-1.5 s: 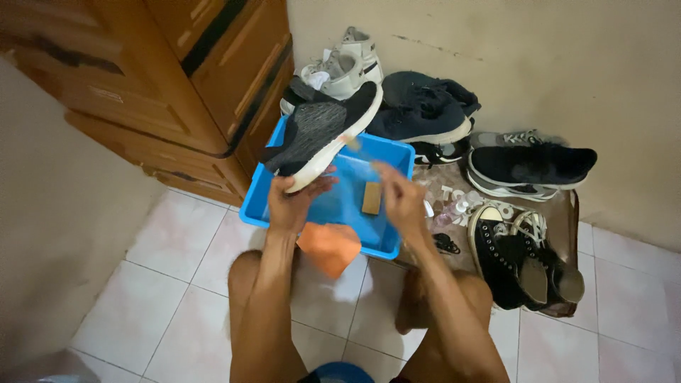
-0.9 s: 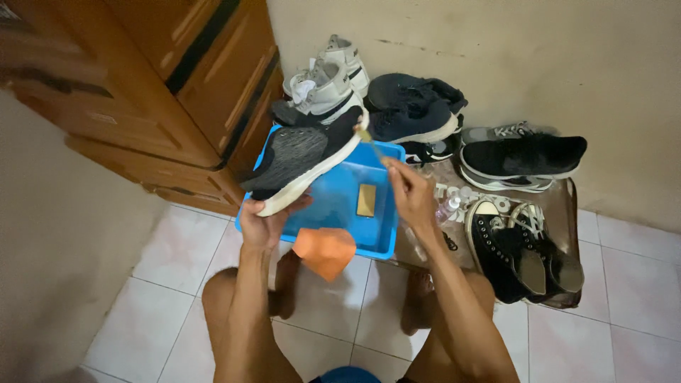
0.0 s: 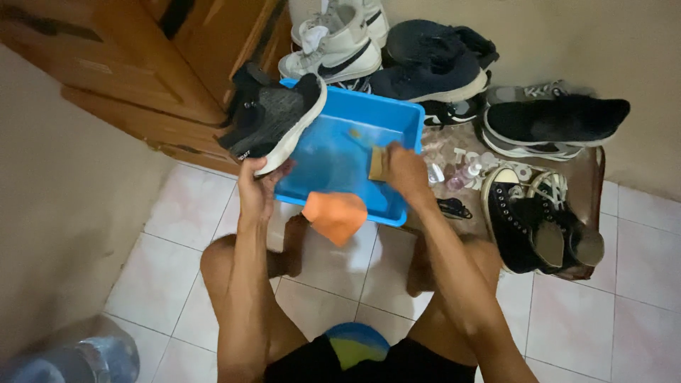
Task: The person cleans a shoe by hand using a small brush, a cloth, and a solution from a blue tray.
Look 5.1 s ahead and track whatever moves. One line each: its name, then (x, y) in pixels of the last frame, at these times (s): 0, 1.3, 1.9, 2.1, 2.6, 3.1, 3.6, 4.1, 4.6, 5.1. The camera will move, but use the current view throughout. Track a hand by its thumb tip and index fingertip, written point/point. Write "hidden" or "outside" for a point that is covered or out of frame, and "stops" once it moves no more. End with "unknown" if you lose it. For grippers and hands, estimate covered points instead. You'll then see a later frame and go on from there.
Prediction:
black sneaker with white sole: (277, 119) (312, 122) (325, 110) (326, 112) (321, 108) (347, 128) (331, 138) (320, 124) (332, 141) (307, 109)
yellow-green toothbrush: (365, 141) (361, 192) stops
orange cloth: (335, 216) (398, 128) (352, 155) (376, 137) (339, 165) (431, 102) (435, 136) (364, 174) (393, 128) (349, 170)
left hand: (265, 160)/(277, 146) (302, 168)/(298, 144) (324, 155)/(315, 125) (324, 155)/(314, 128) (317, 159)/(319, 146) (317, 184)/(321, 149) (295, 192)/(298, 153) (304, 178)/(301, 143) (312, 194)/(301, 158) (313, 169)/(294, 141)
right hand: (385, 157)/(390, 159) (399, 120)/(444, 110) (344, 158)/(343, 136) (396, 131)/(390, 110) (343, 189)/(331, 170) (431, 100)/(437, 82) (452, 119)/(454, 100) (378, 160)/(357, 147) (395, 135)/(385, 117) (361, 176)/(341, 154)

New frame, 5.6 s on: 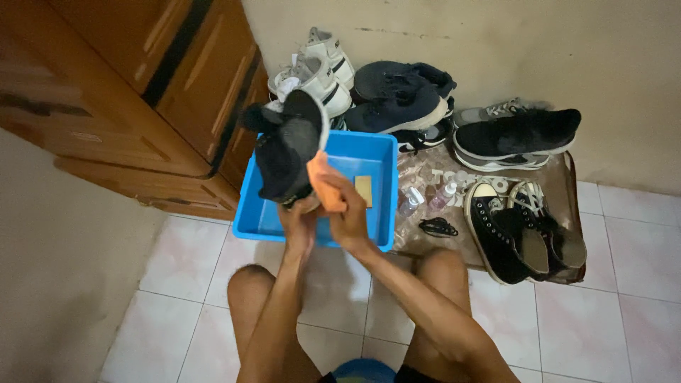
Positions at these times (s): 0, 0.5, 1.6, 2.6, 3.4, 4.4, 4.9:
black sneaker with white sole: (291, 147) (279, 148) (341, 170) (303, 158) (299, 160) (314, 162) (316, 167)
orange cloth: (325, 182) (311, 203) (417, 134) (348, 191) (312, 203) (362, 161) (390, 148)
left hand: (316, 196)/(297, 179) (304, 190)/(281, 185) (297, 219)/(304, 184) (326, 176)/(306, 168) (289, 192)/(299, 178) (291, 180)/(309, 176) (275, 171)/(294, 157)
right hand: (335, 199)/(321, 174) (324, 224)/(304, 196) (422, 136)/(407, 129) (340, 183)/(343, 181) (317, 221)/(303, 194) (363, 168)/(360, 147) (393, 156)/(391, 145)

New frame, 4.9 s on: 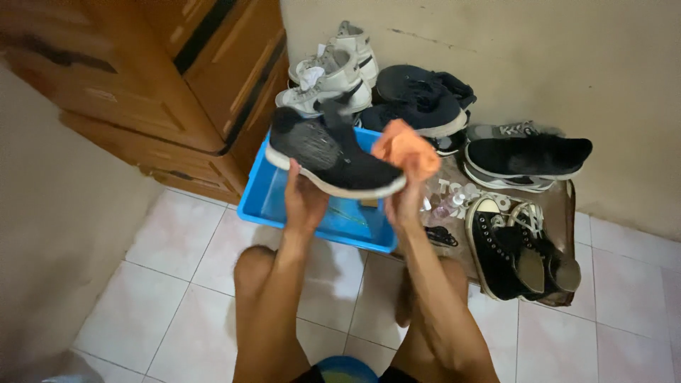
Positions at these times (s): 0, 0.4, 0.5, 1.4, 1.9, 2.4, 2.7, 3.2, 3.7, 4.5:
black sneaker with white sole: (332, 157) (324, 157) (328, 159) (333, 188) (305, 169) (295, 157) (316, 173) (294, 153) (300, 149) (285, 152)
orange cloth: (406, 149) (374, 167) (375, 172) (369, 169) (332, 216) (327, 204) (359, 169) (367, 206) (343, 206) (333, 195)
left hand: (291, 155)/(312, 145) (290, 155)/(317, 145) (296, 155)/(322, 146) (306, 170)/(336, 172) (278, 164)/(303, 158) (279, 158)/(283, 149) (298, 161)/(300, 154) (268, 153)/(280, 141) (296, 157)/(282, 149) (270, 165)/(270, 155)
right hand: (410, 157)/(407, 146) (371, 168)/(366, 163) (370, 164)/(359, 161) (367, 173)/(383, 151) (336, 222)/(318, 219) (341, 213)/(318, 193) (362, 181)/(350, 161) (370, 226)/(350, 208) (332, 205)/(330, 174) (338, 209)/(350, 174)

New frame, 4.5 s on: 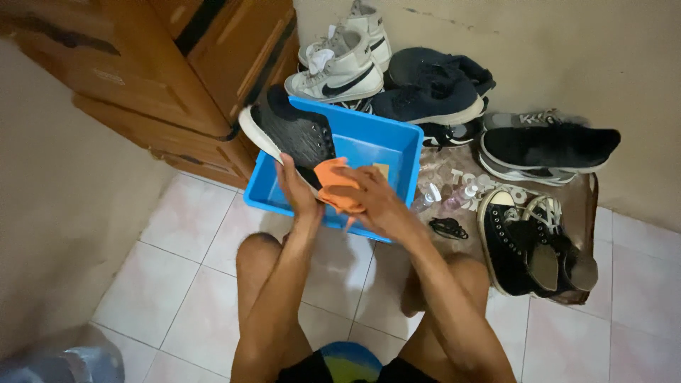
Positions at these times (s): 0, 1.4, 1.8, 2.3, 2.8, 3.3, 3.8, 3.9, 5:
black sneaker with white sole: (294, 140) (364, 186) (369, 189) (375, 169) (349, 151) (335, 136) (301, 144) (298, 146) (312, 142)
orange cloth: (339, 186) (412, 162) (423, 163) (431, 163) (383, 156) (350, 162) (339, 182) (354, 174) (365, 192)
left hand: (278, 153)/(279, 142) (343, 162)/(349, 156) (358, 188)/(364, 167) (362, 185)/(354, 148) (361, 177)/(338, 140) (331, 165)/(310, 137) (275, 154)/(282, 140) (270, 153)/(284, 139) (291, 152)/(294, 140)
right hand: (344, 201)/(358, 165) (429, 148)/(406, 151) (431, 155)/(408, 145) (452, 160)/(428, 152) (388, 166)/(387, 147) (341, 185)/(338, 162) (351, 196)/(333, 196) (367, 190)/(352, 184) (364, 185)/(359, 175)

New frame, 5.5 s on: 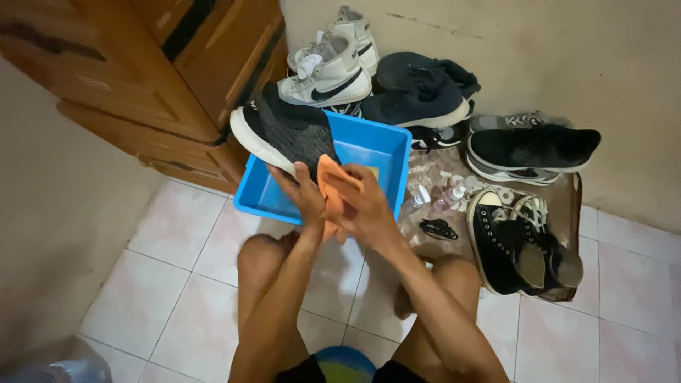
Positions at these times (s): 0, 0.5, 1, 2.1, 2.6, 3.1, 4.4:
black sneaker with white sole: (287, 135) (262, 144) (273, 149) (271, 153) (284, 158) (276, 159) (272, 160)
orange cloth: (335, 193) (340, 187) (367, 172) (341, 235) (335, 250) (346, 239) (346, 239)
left hand: (297, 159)/(265, 154) (265, 159)/(241, 159) (236, 162)/(255, 136) (243, 153)/(266, 135) (270, 153)/(301, 142) (247, 170)/(294, 146) (243, 159)/(261, 148)
right hand: (318, 215)/(326, 176) (348, 201)/(337, 188) (371, 167)/(369, 152) (349, 210)/(340, 198) (321, 256)/(327, 216) (352, 189)/(352, 189) (353, 194)/(356, 200)

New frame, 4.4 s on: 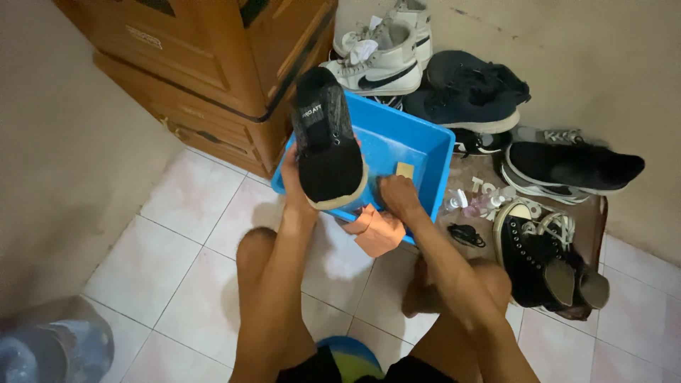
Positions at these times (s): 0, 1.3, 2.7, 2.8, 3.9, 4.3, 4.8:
black sneaker with white sole: (328, 140) (335, 139) (376, 155) (381, 155) (394, 163) (398, 162) (386, 159)
yellow-green toothbrush: hidden hidden (411, 157) (404, 170) (436, 132) (443, 125) (430, 141)
left hand: (300, 136)/(317, 127) (302, 138)/(320, 129) (358, 136)/(347, 122) (368, 136)/(354, 123) (386, 152)/(374, 125) (387, 158)/(374, 128) (364, 144)/(358, 129)
right hand: (387, 186)/(388, 192) (386, 180)/(382, 176) (430, 175)/(421, 175) (420, 183)/(415, 183) (454, 151)/(447, 155) (463, 146)/(452, 149) (449, 159)/(444, 163)

